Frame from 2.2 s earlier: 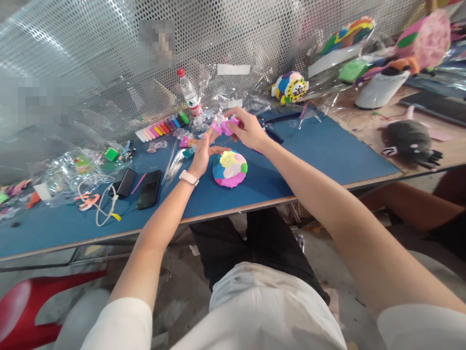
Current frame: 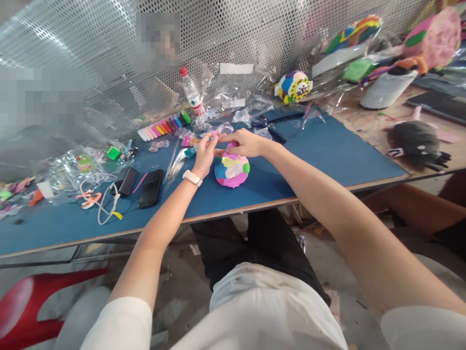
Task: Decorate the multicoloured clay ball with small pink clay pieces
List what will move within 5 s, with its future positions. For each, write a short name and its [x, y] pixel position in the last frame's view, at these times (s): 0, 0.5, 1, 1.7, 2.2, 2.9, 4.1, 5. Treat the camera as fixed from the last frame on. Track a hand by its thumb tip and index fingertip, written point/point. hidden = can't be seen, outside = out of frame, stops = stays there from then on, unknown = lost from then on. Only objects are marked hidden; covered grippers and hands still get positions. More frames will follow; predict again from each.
pink clay lump: [232, 145] [230, 147] [229, 151] [225, 131] [230, 127] [225, 130] [227, 127] [233, 117]
clear plastic clay wrapper: [215, 136] [214, 137] [215, 139] [215, 134] [217, 133] [219, 132] [221, 129] [222, 122]
left hand: [219, 134]/[221, 133] [217, 134]/[218, 136] [216, 143]/[216, 139] [213, 137]/[212, 136] [215, 137]/[217, 137] [217, 133]/[225, 132] [208, 131]/[228, 125] [206, 129]/[226, 122]

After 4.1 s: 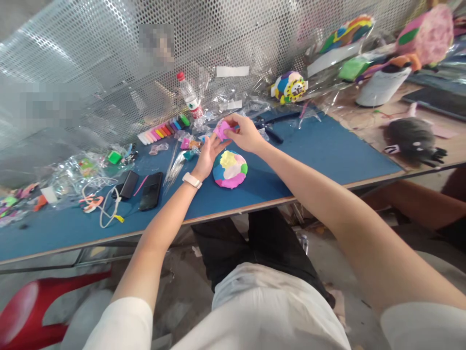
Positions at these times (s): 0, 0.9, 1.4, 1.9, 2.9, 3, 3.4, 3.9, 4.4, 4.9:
pink clay lump: [224, 129] [230, 119] [231, 113] [226, 122] [237, 133] [239, 133] [238, 139] [242, 138] [239, 127] [234, 128]
left hand: [205, 133]/[225, 126] [203, 132]/[223, 124] [196, 128]/[216, 119] [200, 127]/[220, 122] [227, 145]/[219, 129] [225, 144]/[216, 127] [220, 141]/[212, 131] [220, 142]/[217, 132] [221, 141]/[213, 133] [225, 144]/[216, 133]
right hand: [224, 131]/[223, 125] [231, 114]/[233, 110] [225, 120]/[225, 102] [223, 122]/[225, 110] [218, 124]/[227, 132] [221, 122]/[229, 130] [219, 127]/[227, 134] [222, 128]/[232, 135] [229, 118]/[232, 123] [225, 131]/[221, 131]

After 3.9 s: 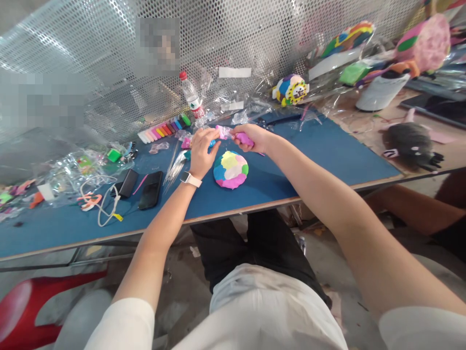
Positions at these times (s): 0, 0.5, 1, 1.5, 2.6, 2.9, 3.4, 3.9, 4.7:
pink clay lump: [244, 139] [240, 128] [235, 129] [246, 116] [233, 137] [236, 135] [235, 135] [233, 138] [229, 140]
clear plastic clay wrapper: [223, 131] [225, 136] [222, 138] [228, 140] [221, 142] [222, 143] [222, 145] stops
left hand: [222, 143]/[219, 132] [223, 141]/[214, 133] [226, 144]/[218, 133] [227, 143]/[219, 132] [220, 141]/[220, 143] [220, 138]/[219, 143] [223, 141]/[221, 142] [228, 145]/[224, 143] [223, 142]/[223, 150]
right hand: [224, 129]/[234, 135] [231, 118]/[233, 123] [226, 131]/[222, 131] [235, 112]/[231, 114] [225, 142]/[224, 142] [230, 142]/[226, 141] [228, 143]/[225, 143] [227, 140]/[222, 143] [221, 145]/[221, 143]

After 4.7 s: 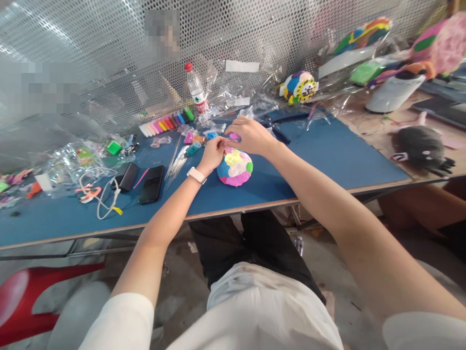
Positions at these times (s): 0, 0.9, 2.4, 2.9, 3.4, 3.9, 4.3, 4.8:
pink clay lump: [234, 136] [240, 135] [231, 128] [231, 125] [230, 122] [231, 125] [229, 127] [232, 123]
clear plastic clay wrapper: [227, 144] [229, 143] [220, 131] [223, 128] [221, 126] [222, 127] [220, 129] [222, 125]
left hand: [228, 139]/[227, 146] [227, 134]/[223, 142] [226, 132]/[221, 140] [218, 130]/[221, 131] [215, 131]/[222, 118] [219, 130]/[224, 117] [225, 133]/[217, 116] [208, 131]/[222, 121]
right hand: [226, 141]/[226, 139] [232, 139]/[231, 142] [227, 129]/[221, 121] [224, 127]/[222, 110] [223, 133]/[223, 105] [224, 131]/[222, 116] [221, 135]/[218, 122] [225, 130]/[223, 116]

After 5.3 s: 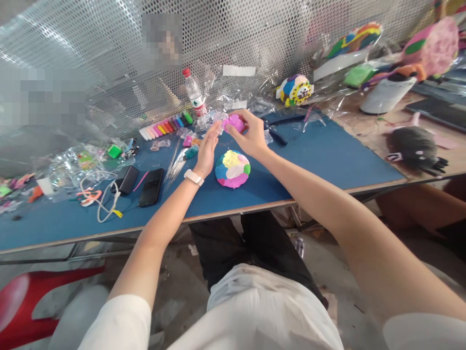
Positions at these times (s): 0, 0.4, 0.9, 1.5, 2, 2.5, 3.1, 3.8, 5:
pink clay lump: [234, 122] [228, 133] [229, 127] [230, 126] [223, 141] [226, 136] [226, 136] [229, 134] [230, 131]
clear plastic clay wrapper: [222, 122] [219, 132] [219, 129] [219, 130] [214, 139] [216, 137] [216, 138] [218, 138] [222, 132]
left hand: [213, 132]/[222, 123] [219, 134]/[222, 120] [221, 135]/[225, 123] [215, 133]/[213, 129] [214, 131]/[215, 142] [214, 131]/[213, 140] [213, 131]/[214, 142] [218, 132]/[218, 144] [225, 136]/[225, 144]
right hand: [223, 129]/[223, 119] [218, 134]/[219, 128] [223, 126]/[223, 118] [222, 129]/[223, 123] [220, 144]/[216, 138] [224, 141]/[221, 136] [224, 142]/[222, 137] [224, 139]/[223, 134] [225, 129]/[221, 128]

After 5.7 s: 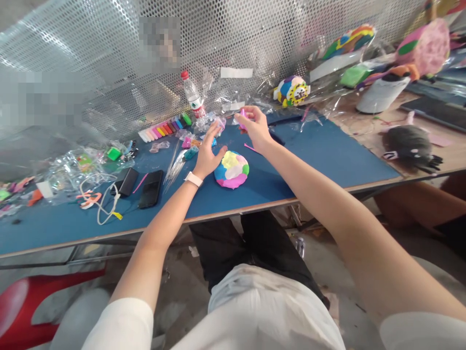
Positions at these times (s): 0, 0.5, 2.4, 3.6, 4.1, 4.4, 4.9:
pink clay lump: [242, 118] [241, 143] [240, 136] [229, 145] [241, 133] [222, 137] [223, 138]
clear plastic clay wrapper: [219, 123] [221, 138] [258, 110] stops
left hand: [229, 146]/[224, 127] [210, 142]/[217, 132] [230, 148]/[228, 142] [235, 148]/[234, 149] [217, 135]/[222, 136] [213, 134]/[221, 137] [213, 131]/[217, 137]
right hand: [234, 114]/[237, 111] [224, 137]/[229, 143] [230, 116]/[235, 139] [227, 121]/[229, 137] unknown

